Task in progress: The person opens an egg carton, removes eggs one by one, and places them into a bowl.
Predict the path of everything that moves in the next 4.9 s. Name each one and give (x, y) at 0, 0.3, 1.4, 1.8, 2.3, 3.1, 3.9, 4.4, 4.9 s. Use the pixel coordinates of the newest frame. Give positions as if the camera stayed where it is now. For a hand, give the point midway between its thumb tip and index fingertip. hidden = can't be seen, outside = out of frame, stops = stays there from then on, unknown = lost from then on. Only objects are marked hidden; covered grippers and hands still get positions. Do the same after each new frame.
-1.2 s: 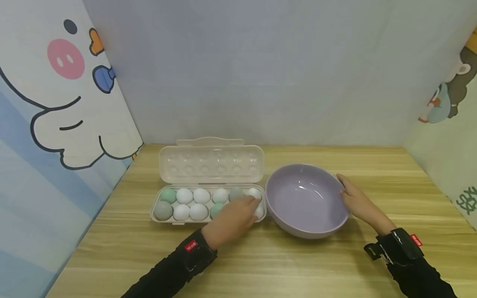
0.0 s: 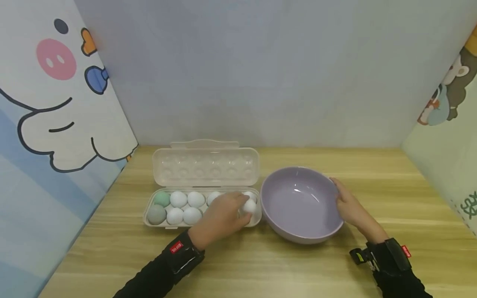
white egg: (249, 206) (256, 193) (296, 203) (293, 206) (289, 209) (285, 209) stops
white egg: (250, 196) (250, 196) (250, 196) (250, 196) (250, 197) (250, 199) (250, 197) (267, 185) (290, 192)
left hand: (246, 205) (253, 193) (287, 204) (286, 206) (284, 198) (246, 197) (246, 192) (264, 185) (284, 189)

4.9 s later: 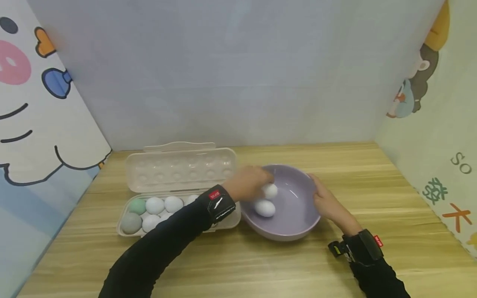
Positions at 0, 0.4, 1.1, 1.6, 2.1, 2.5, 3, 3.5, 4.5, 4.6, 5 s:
white egg: (269, 190) (270, 196) (257, 197) stops
grey-green egg: (210, 201) (210, 201) (210, 201) (211, 203) (212, 203) (215, 191) (254, 183) (284, 196) (280, 205) stops
left hand: (262, 188) (263, 193) (242, 180) (212, 199) (211, 199) (216, 189) (252, 183) (275, 194) (276, 196) (269, 190) (219, 207)

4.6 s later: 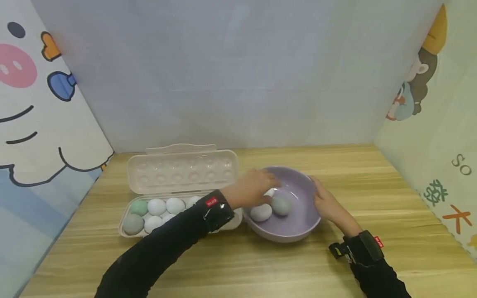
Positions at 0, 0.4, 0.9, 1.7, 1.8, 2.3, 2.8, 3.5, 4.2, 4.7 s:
white egg: (210, 221) (210, 221) (211, 219) (262, 206) (272, 210) (282, 219) (280, 223) (276, 222) stops
left hand: (270, 191) (221, 207) (209, 214) (256, 202) (264, 207) (273, 215) (271, 217) (254, 195) (198, 200) (197, 199)

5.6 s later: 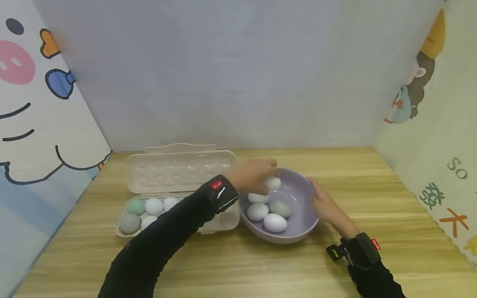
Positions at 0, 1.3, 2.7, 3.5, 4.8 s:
white egg: (273, 182) (273, 194) (272, 191) stops
mint green egg: hidden hidden (192, 219) (249, 199) (297, 222)
left hand: (267, 182) (267, 188) (190, 215) (246, 199) (289, 216)

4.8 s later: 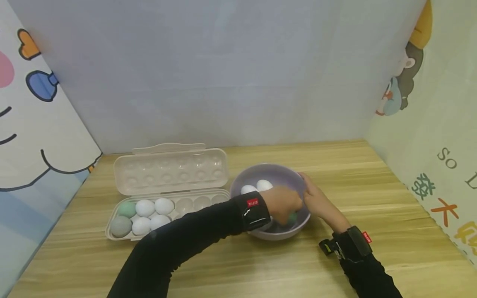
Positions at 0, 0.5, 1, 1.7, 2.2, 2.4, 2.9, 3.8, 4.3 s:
white egg: (164, 206) (164, 206) (165, 206) (165, 205) (168, 204) (169, 200) (211, 184) (284, 188) (285, 195)
left hand: (283, 212) (284, 214) (233, 185) (165, 202) (167, 200) (170, 196) (207, 186) (280, 183) (281, 188)

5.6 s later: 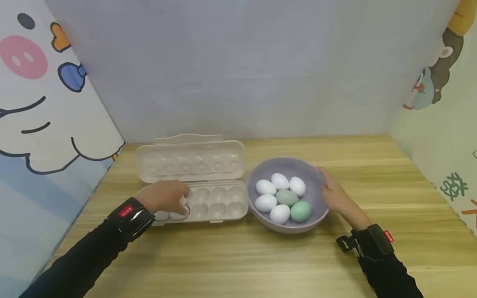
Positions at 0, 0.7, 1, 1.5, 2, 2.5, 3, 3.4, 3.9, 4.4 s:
white egg: (179, 212) (181, 208) (211, 185) (287, 189) (306, 195) (306, 201) (302, 199) stops
left hand: (189, 202) (183, 205) (211, 187) (283, 184) (299, 191) (300, 196) (265, 174) (181, 184) (171, 193) (171, 186)

